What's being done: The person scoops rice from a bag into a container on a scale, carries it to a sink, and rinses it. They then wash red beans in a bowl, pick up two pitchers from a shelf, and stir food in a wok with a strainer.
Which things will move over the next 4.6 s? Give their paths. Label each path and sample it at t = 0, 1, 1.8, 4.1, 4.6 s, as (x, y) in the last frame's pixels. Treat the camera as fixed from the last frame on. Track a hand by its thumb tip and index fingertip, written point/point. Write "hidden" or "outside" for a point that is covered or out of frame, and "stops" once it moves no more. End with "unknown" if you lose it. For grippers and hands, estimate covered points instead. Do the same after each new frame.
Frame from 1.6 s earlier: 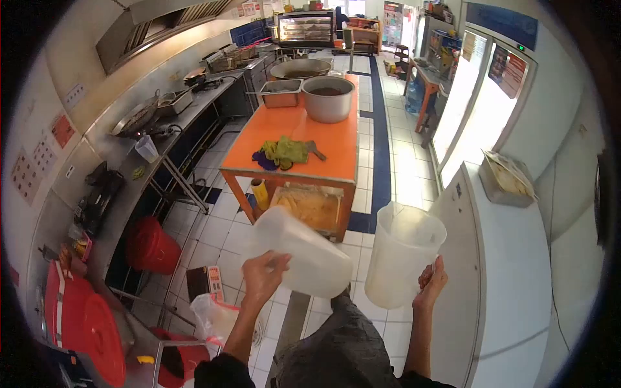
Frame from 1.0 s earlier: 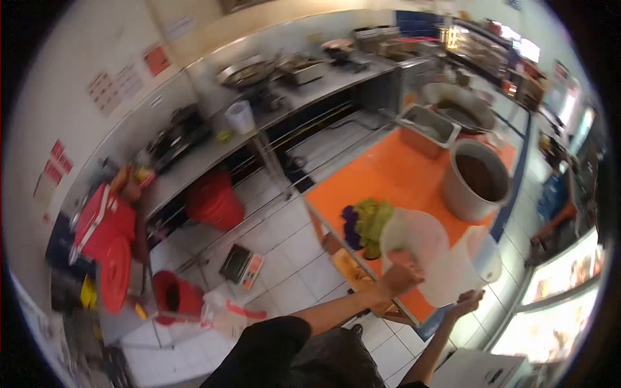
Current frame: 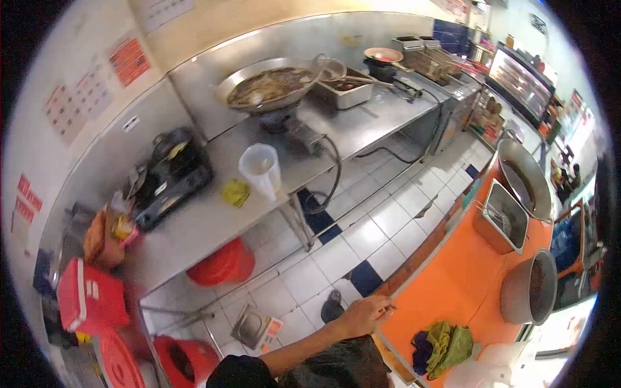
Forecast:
small wire-handled mesh strainer: (323, 68) (323, 68) (330, 64) (290, 69) (268, 70)
left hand: (390, 312)/(393, 306) (367, 71)/(368, 70) (342, 72)/(344, 74) (284, 81)/(281, 72) (264, 79)/(260, 77)
right hand: (384, 367)/(382, 370) (399, 134)/(399, 139) (386, 78)/(384, 81) (415, 170)/(414, 175) (410, 164)/(411, 170)

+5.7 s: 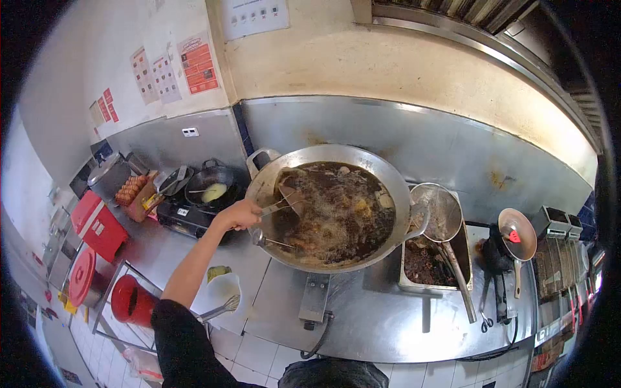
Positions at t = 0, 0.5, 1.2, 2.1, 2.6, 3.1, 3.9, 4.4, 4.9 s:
small wire-handled mesh strainer: hidden hidden (315, 243) (326, 191) (338, 218) (333, 210) (369, 252) (385, 212) (489, 212)
large long-handled metal strainer: (434, 212) (434, 212) (434, 212) (434, 212) (434, 212) (434, 212) (443, 218) (467, 218) (475, 217)

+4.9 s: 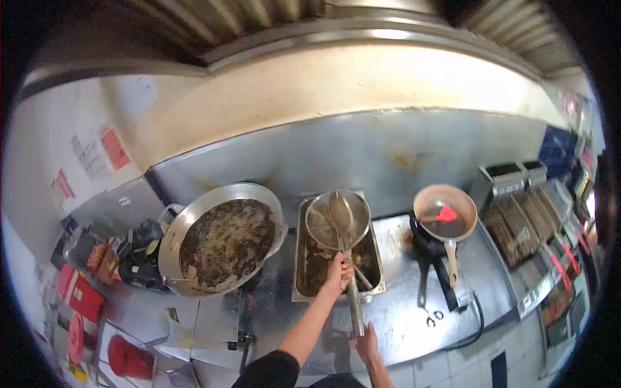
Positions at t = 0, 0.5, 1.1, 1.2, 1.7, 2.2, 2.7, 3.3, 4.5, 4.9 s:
small wire-handled mesh strainer: (340, 213) (260, 275) hidden hidden hidden hidden hidden hidden hidden hidden

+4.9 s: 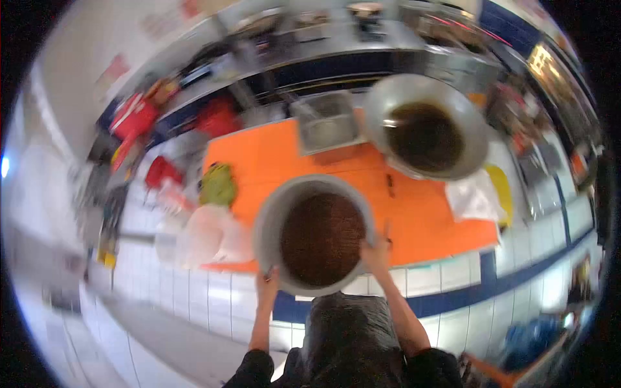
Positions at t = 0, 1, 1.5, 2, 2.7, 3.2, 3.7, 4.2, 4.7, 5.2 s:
translucent plastic pitcher: (178, 242) hidden hidden (536, 348) (545, 337) (541, 337) (545, 332) hidden hidden hidden
translucent plastic pitcher: (217, 236) hidden hidden (508, 369) (539, 346) (535, 344) (538, 349) hidden hidden hidden
metal pot of red beans: (314, 236) (330, 240) (330, 240) (330, 240) (330, 240) (330, 240) (330, 240) (330, 240) (330, 240) (343, 253)

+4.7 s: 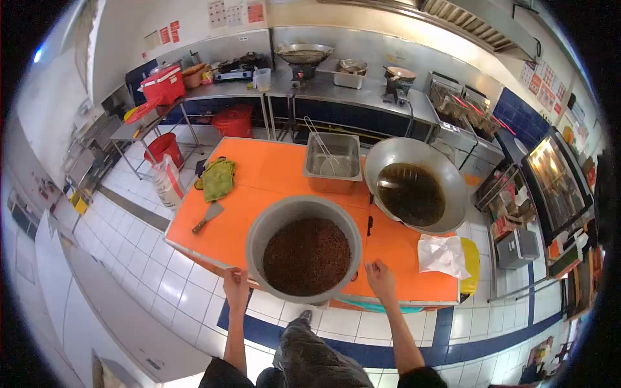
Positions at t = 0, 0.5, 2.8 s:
metal pot of red beans: (304, 250) (314, 263) hidden
left hand: (243, 268)/(244, 274) (263, 258)/(263, 248) (588, 273)/(588, 272)
right hand: (368, 263)/(374, 270) (371, 258)/(374, 251) unknown

